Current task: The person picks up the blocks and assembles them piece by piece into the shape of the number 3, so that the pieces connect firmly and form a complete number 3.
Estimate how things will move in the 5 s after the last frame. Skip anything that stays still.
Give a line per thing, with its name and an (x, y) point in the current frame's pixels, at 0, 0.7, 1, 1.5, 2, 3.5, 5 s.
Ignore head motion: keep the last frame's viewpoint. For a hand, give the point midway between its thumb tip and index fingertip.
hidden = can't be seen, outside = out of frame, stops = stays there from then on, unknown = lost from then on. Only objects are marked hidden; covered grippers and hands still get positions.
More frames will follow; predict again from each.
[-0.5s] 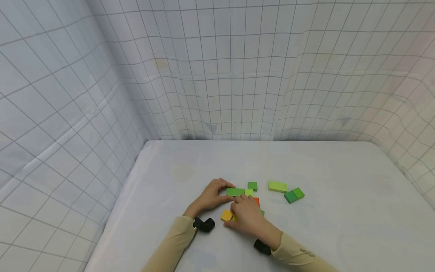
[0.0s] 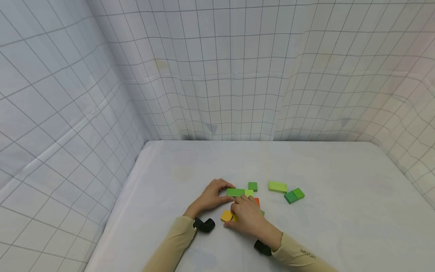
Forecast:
dark green square block: (290, 197) (290, 197) (290, 197) (290, 197) hidden (272, 203) (263, 177)
right hand: (222, 221) (221, 221) (222, 222) (222, 222) (261, 194) (262, 205) (257, 177)

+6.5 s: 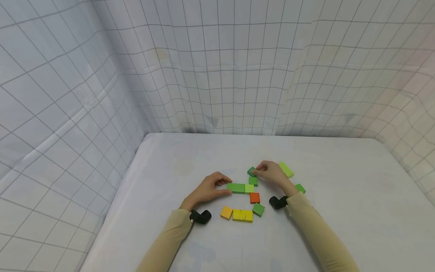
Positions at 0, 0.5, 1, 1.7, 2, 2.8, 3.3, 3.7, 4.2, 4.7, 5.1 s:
lime green rectangular block: (286, 169) (286, 169) (282, 168) (278, 167) (270, 162) (252, 155) (242, 160) (241, 164) stops
right hand: (248, 172) (248, 172) (262, 167) (277, 172) (268, 166) (251, 155) (240, 158) (238, 162) stops

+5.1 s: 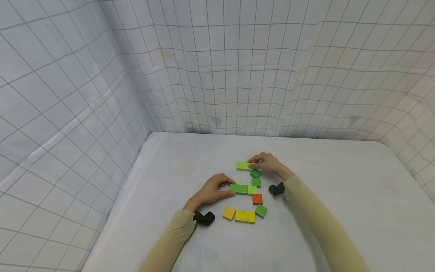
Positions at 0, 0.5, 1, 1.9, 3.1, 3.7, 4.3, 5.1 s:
green square block: (300, 190) (300, 190) (300, 190) (300, 190) (290, 182) (263, 159) (248, 153) (232, 158)
right hand: (241, 165) (241, 165) (241, 165) (261, 169) (282, 182) (256, 159) (243, 153) (227, 157)

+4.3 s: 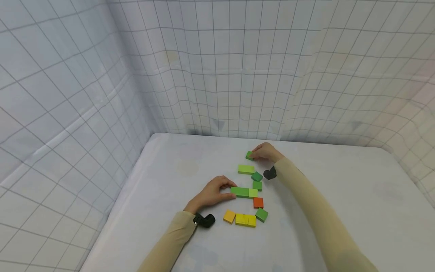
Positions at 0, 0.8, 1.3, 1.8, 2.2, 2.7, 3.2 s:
green square block: (250, 156) (234, 161) (233, 165) (233, 168) stops
right hand: (244, 155) (229, 160) (227, 164) (227, 166) (228, 167) (228, 166) (238, 161)

